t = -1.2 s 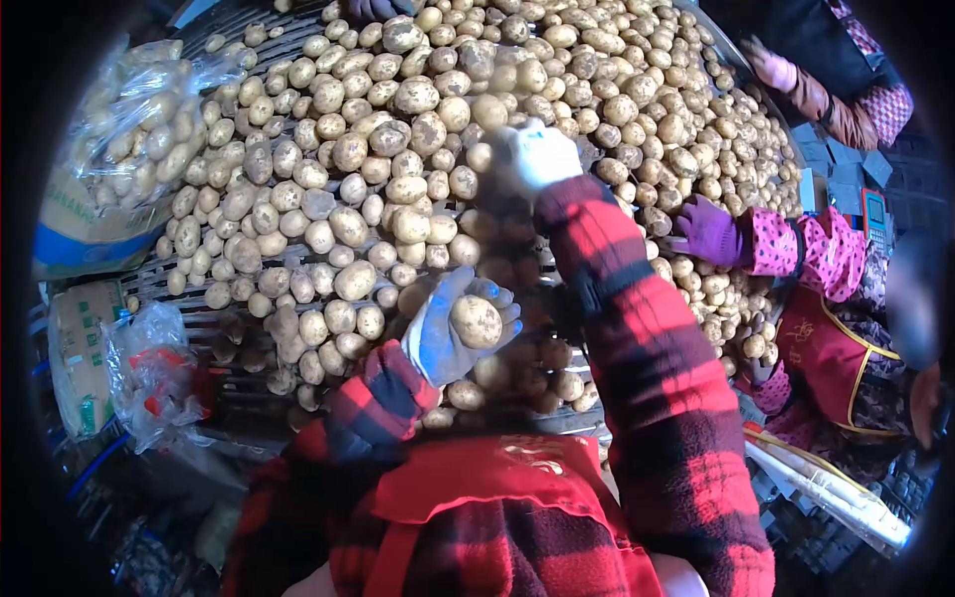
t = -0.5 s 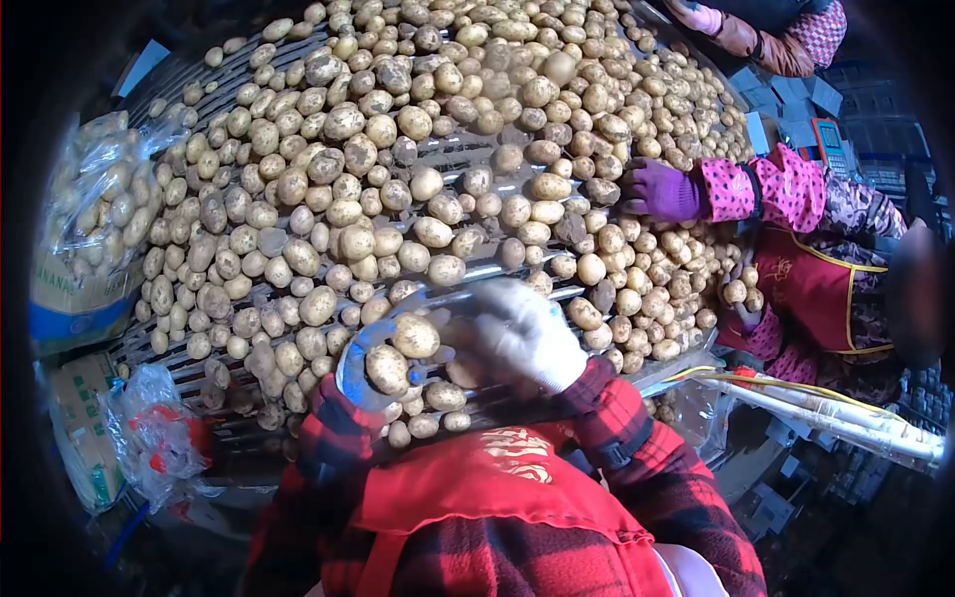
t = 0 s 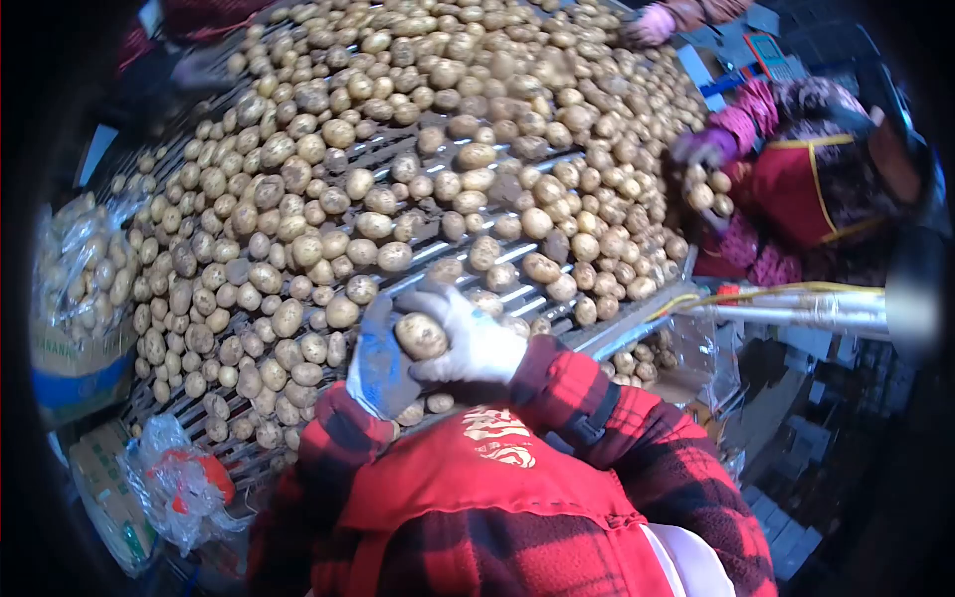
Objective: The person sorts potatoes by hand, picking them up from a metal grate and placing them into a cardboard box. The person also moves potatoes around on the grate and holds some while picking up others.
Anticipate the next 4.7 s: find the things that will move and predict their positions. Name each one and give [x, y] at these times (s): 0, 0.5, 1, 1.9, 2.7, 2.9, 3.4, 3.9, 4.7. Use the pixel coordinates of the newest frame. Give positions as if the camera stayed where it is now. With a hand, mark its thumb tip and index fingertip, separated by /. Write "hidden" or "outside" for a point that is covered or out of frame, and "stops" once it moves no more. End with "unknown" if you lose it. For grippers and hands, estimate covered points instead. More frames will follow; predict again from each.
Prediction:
round yellow potato: [533, 390] [659, 403] hidden hidden hidden hidden hidden hidden hidden
oval yellow potato: [421, 336] [682, 390] hidden hidden hidden hidden hidden hidden hidden
left hand: [430, 337]/[427, 302] [520, 390]/[540, 362] [384, 290]/[389, 262] [349, 194]/[331, 151] [424, 380]/[433, 341] [429, 395]/[432, 357] [395, 396]/[400, 367] [335, 259]/[324, 231] [314, 316]/[343, 301]
right hand: [421, 374]/[410, 302] [676, 404]/[671, 376] [509, 285]/[508, 255] [382, 167]/[368, 124] [537, 224]/[528, 194] [426, 190]/[415, 147] [416, 228]/[401, 194] [417, 222]/[399, 181] [329, 184]/[331, 170]

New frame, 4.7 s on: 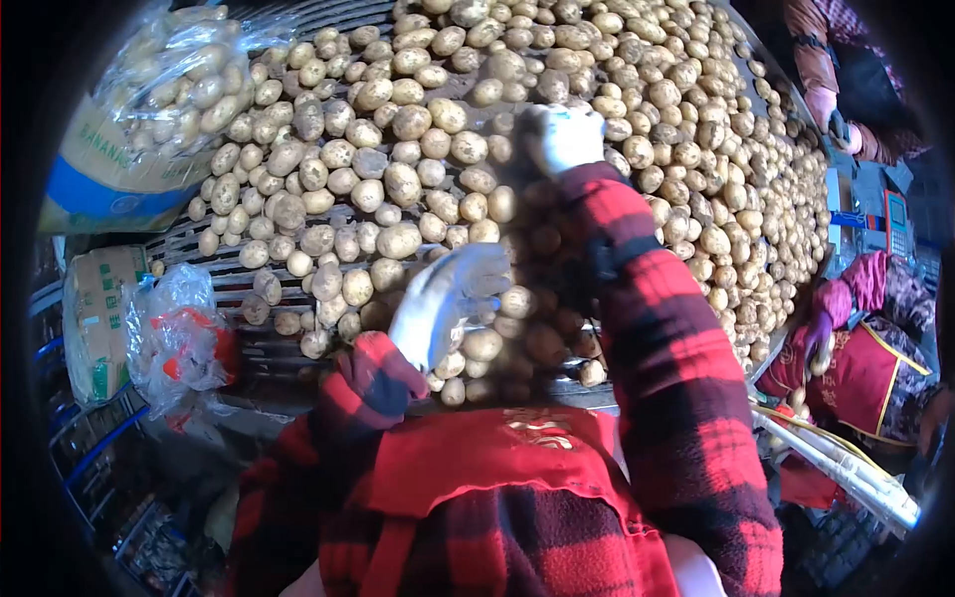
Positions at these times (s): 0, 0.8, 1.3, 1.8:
left hand: [465, 261]/[494, 259] [440, 270]/[486, 271] [395, 332]/[415, 350] [362, 319]/[379, 338]
right hand: [523, 132]/[527, 119] [484, 170]/[481, 147] [505, 230]/[501, 193] [433, 271]/[429, 251]

